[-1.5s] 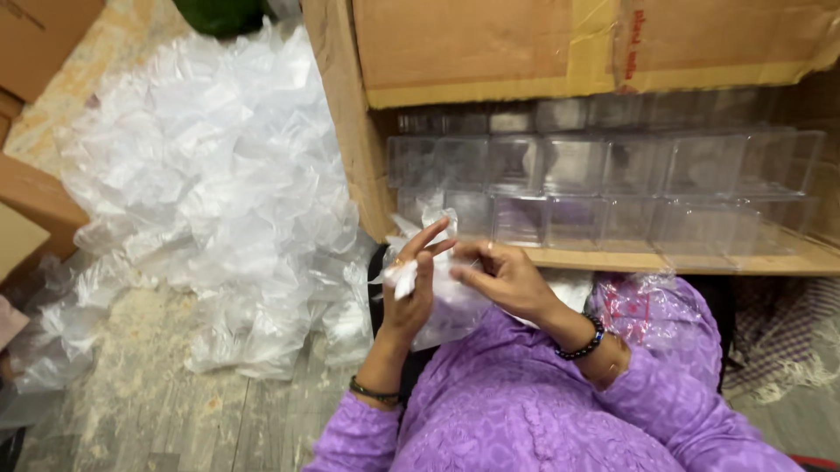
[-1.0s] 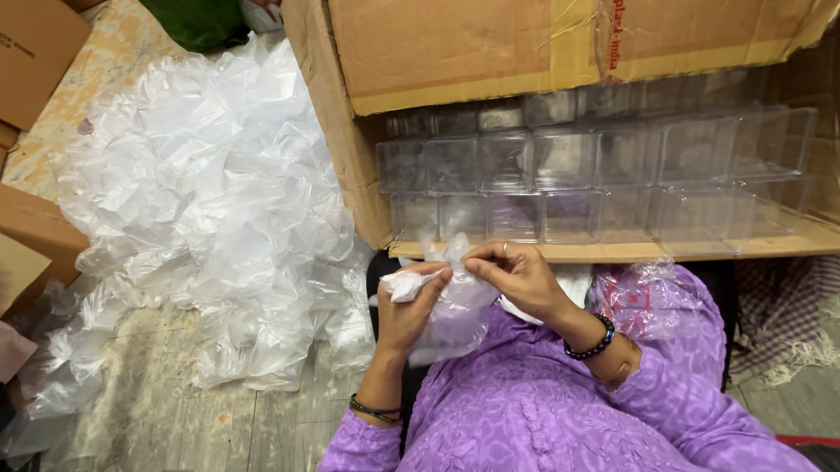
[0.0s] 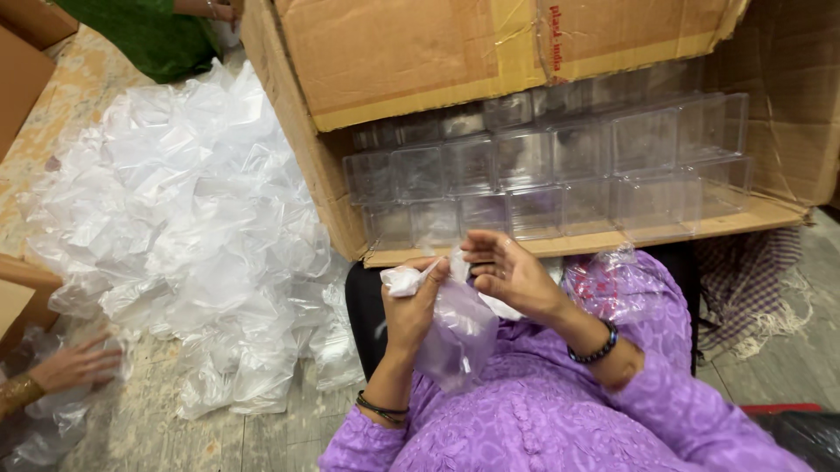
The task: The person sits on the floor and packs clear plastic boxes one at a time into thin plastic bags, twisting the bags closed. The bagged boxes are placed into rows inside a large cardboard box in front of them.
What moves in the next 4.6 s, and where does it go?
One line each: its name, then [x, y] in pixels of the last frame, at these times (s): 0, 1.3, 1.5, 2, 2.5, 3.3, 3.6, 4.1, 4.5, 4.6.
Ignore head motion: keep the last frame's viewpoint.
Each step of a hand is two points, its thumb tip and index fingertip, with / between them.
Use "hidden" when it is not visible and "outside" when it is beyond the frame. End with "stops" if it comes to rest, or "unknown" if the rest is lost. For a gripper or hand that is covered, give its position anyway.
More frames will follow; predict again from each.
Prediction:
white wiping cloth: [403, 281] [536, 270] [546, 261] [557, 268] [569, 291] [531, 338] [460, 360] hidden hidden hidden
thin plastic bag with clear box: [457, 330] [523, 336] [532, 338] [544, 335] [619, 239] [604, 330] [474, 262] [289, 327] stops
large cardboard box: [538, 118] [538, 118] [538, 118] [538, 118] [538, 118] [538, 118] [538, 118] [558, 69] [565, 81] [561, 88]
left hand: [444, 265]/[440, 265] [572, 266]/[565, 279] [583, 266]/[581, 274] [588, 274]/[591, 285] [599, 210]/[598, 206] [611, 305]/[610, 317] [466, 298]/[471, 310] [299, 302]/[305, 309] [293, 323]/[292, 332] [285, 328]/[280, 338]
right hand: [471, 285]/[468, 246] [601, 267]/[597, 276] [621, 262]/[614, 273] [645, 271]/[632, 275] [683, 211]/[683, 214] [641, 261]/[629, 267] [514, 205]/[512, 209] outside outside outside

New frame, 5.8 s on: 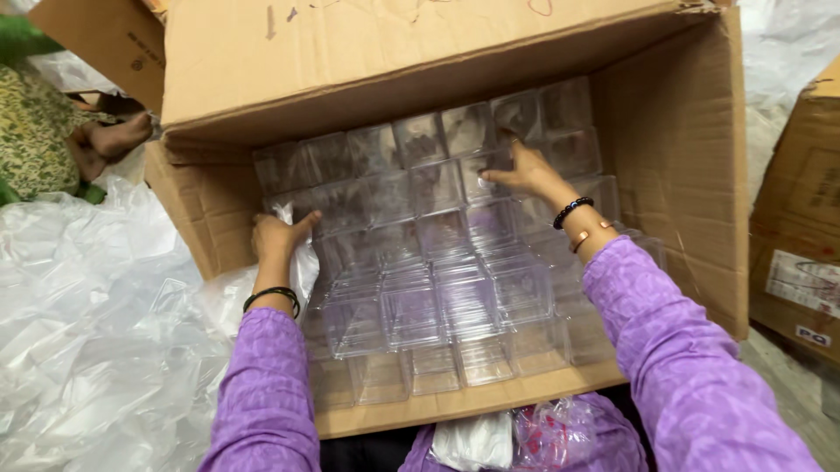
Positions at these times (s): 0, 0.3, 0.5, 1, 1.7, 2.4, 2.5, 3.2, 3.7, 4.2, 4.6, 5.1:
white wiping cloth: [299, 262] [300, 268] [297, 282] [303, 437] [305, 430] [374, 414] [386, 388] [458, 225] [460, 215] [453, 206] [429, 265] [334, 455]
row of clear plastic boxes: [400, 197] [399, 195] [402, 176] [435, 331] [428, 340] [410, 379] [410, 379] hidden hidden hidden hidden hidden
clear plastic box: hidden hidden hidden hidden hidden [562, 151] [562, 151] [556, 148] [562, 153] [580, 129] [602, 181] [635, 320]
clear plastic box: hidden hidden hidden hidden hidden hidden hidden [497, 163] [492, 169] [488, 151] [463, 191] [337, 351]
left hand: [323, 211]/[258, 219] [323, 212]/[273, 217] [315, 205]/[263, 205] [335, 359]/[277, 350] [322, 381]/[280, 376] [419, 405]/[418, 393] [415, 402]/[414, 397] [497, 184]/[474, 178] [495, 179]/[471, 160] [478, 155]/[457, 161] [451, 208]/[445, 194] [334, 382]/[332, 347]
right hand: [475, 177]/[502, 133] [458, 180]/[482, 138] [477, 155]/[517, 99] [550, 331]/[584, 279] [545, 333]/[592, 279] [530, 175]/[592, 134] [532, 180]/[593, 137] [542, 167]/[574, 160] [538, 173]/[564, 155] [560, 152]/[592, 119] [572, 225]/[607, 183] [620, 335]/[645, 313]

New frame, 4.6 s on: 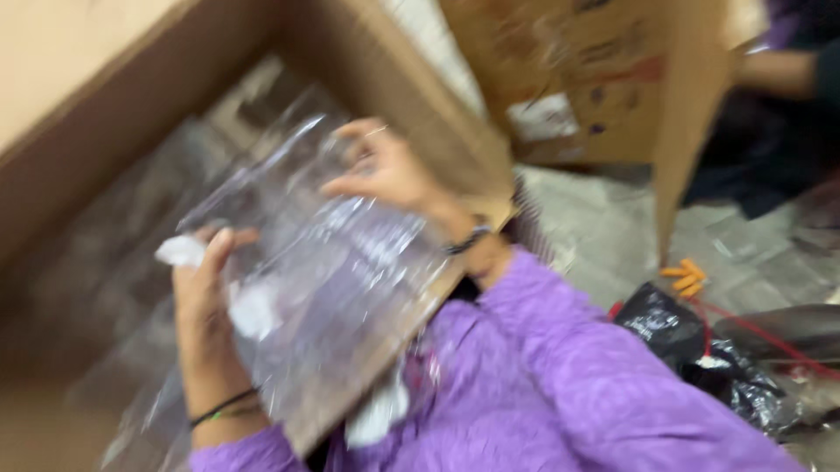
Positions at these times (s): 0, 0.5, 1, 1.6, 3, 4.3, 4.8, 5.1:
white wiping cloth: [247, 304] outside [387, 450] outside outside outside outside outside
clear plastic box: [315, 144] [456, 227] [439, 233] [439, 233] [439, 233] [439, 233] [439, 233] hidden
clear plastic box: [230, 216] [195, 457] [359, 390] outside outside outside [344, 441] [382, 436]
left hand: [224, 241]/[219, 228] outside/[199, 445] [374, 380]/[357, 375] outside/[318, 436] outside/[308, 444] outside/[321, 429] [368, 447]/[344, 434] [382, 468]/[353, 428]
right hand: [335, 192]/[343, 135] [461, 243]/[469, 212] [391, 426]/[370, 333] outside/[355, 428] outside/[351, 429] outside/[336, 445] [377, 454]/[348, 410] [415, 398]/[383, 354]

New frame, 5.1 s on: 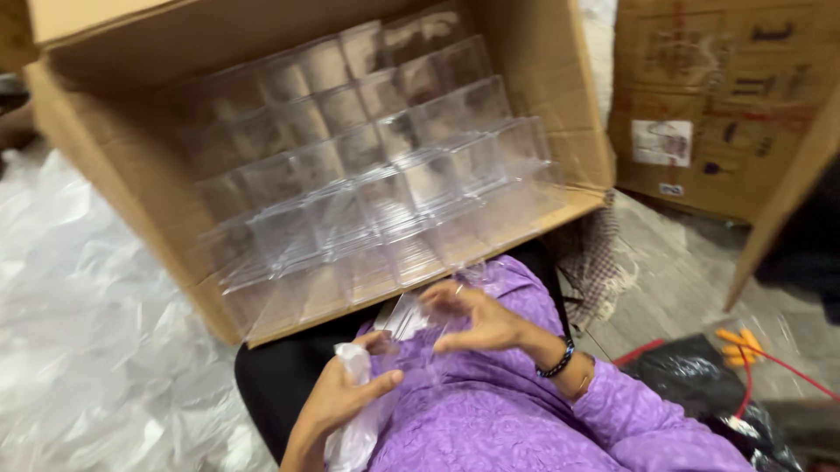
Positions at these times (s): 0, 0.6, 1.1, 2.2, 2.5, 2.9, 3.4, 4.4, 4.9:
white wiping cloth: [357, 406] [341, 399] [357, 392] [220, 154] [220, 182] [176, 209] [234, 309] [220, 384] [252, 366]
clear plastic box: [417, 334] [558, 194] [558, 191] hidden hidden hidden hidden hidden hidden
row of clear plastic boxes: hidden hidden [286, 81] [304, 79] [302, 78] [286, 86] [348, 227] [332, 221] [332, 221]
left hand: [394, 374]/[381, 334] [330, 322]/[348, 320] [356, 314]/[367, 317] [238, 106]/[178, 83] [228, 91]/[164, 71] [186, 127]/[156, 137] [252, 275]/[219, 279] [191, 355]/[194, 349] [294, 351]/[295, 345]
right hand: [447, 330]/[436, 282] [559, 201]/[569, 179] [438, 261]/[443, 232] [369, 54]/[399, 9] [370, 66]/[388, 65] [411, 60]/[428, 22] [434, 197]/[450, 153] unknown

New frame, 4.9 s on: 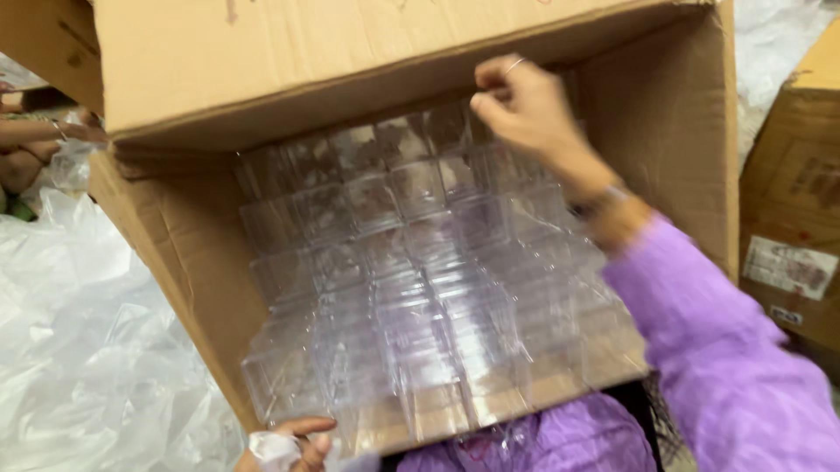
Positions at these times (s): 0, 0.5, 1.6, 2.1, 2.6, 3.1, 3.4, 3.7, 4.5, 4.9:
white wiping cloth: [278, 450] hidden [297, 427] outside outside outside outside outside outside outside
clear plastic box: hidden [452, 128] [469, 112] [419, 404] outside outside outside outside outside [441, 465]
left hand: [324, 437]/[325, 424] [320, 446]/[321, 438] [339, 410]/[344, 404] outside/[393, 360] outside/[344, 425] outside outside outside outside/[423, 419] outside/[412, 412]
right hand: [476, 108]/[494, 64] [420, 122]/[431, 79] [443, 107]/[463, 69] [431, 410]/[422, 352] outside/[402, 419] outside/[418, 454] outside/[418, 458] outside/[426, 450] outside/[458, 463] outside/[453, 435]

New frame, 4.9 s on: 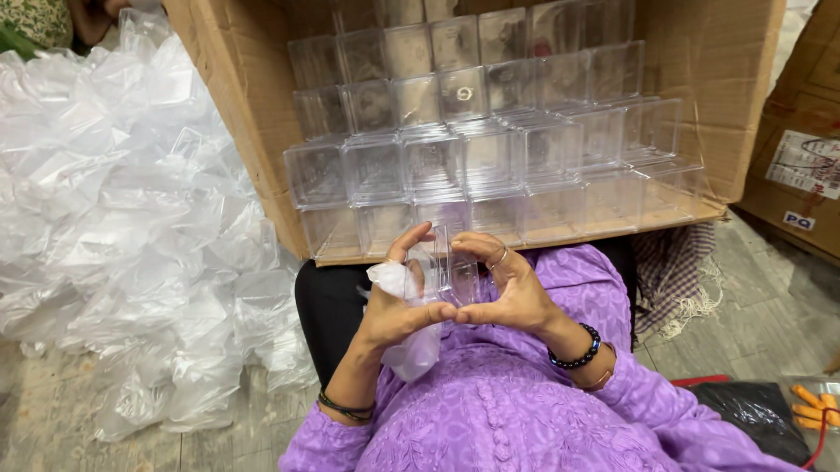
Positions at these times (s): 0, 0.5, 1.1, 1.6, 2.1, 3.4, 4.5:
white wiping cloth: [404, 308] [398, 315] [383, 331] [386, 334] [392, 358] [332, 276] [344, 314]
clear plastic box: [444, 266] [439, 278] [428, 300] [424, 308] [447, 291] [658, 139] [652, 125]
left hand: [455, 314]/[425, 225] [449, 323]/[419, 234] [446, 352]/[419, 252] [442, 340]/[412, 260] [426, 312]/[406, 270] [351, 216]/[282, 202] [342, 261]/[338, 257]
right hand: [462, 320]/[458, 248] [453, 330]/[450, 258] [450, 347]/[448, 272] [447, 351]/[446, 272] [463, 309]/[465, 269] [622, 173]/[654, 148] [384, 205]/[377, 145]

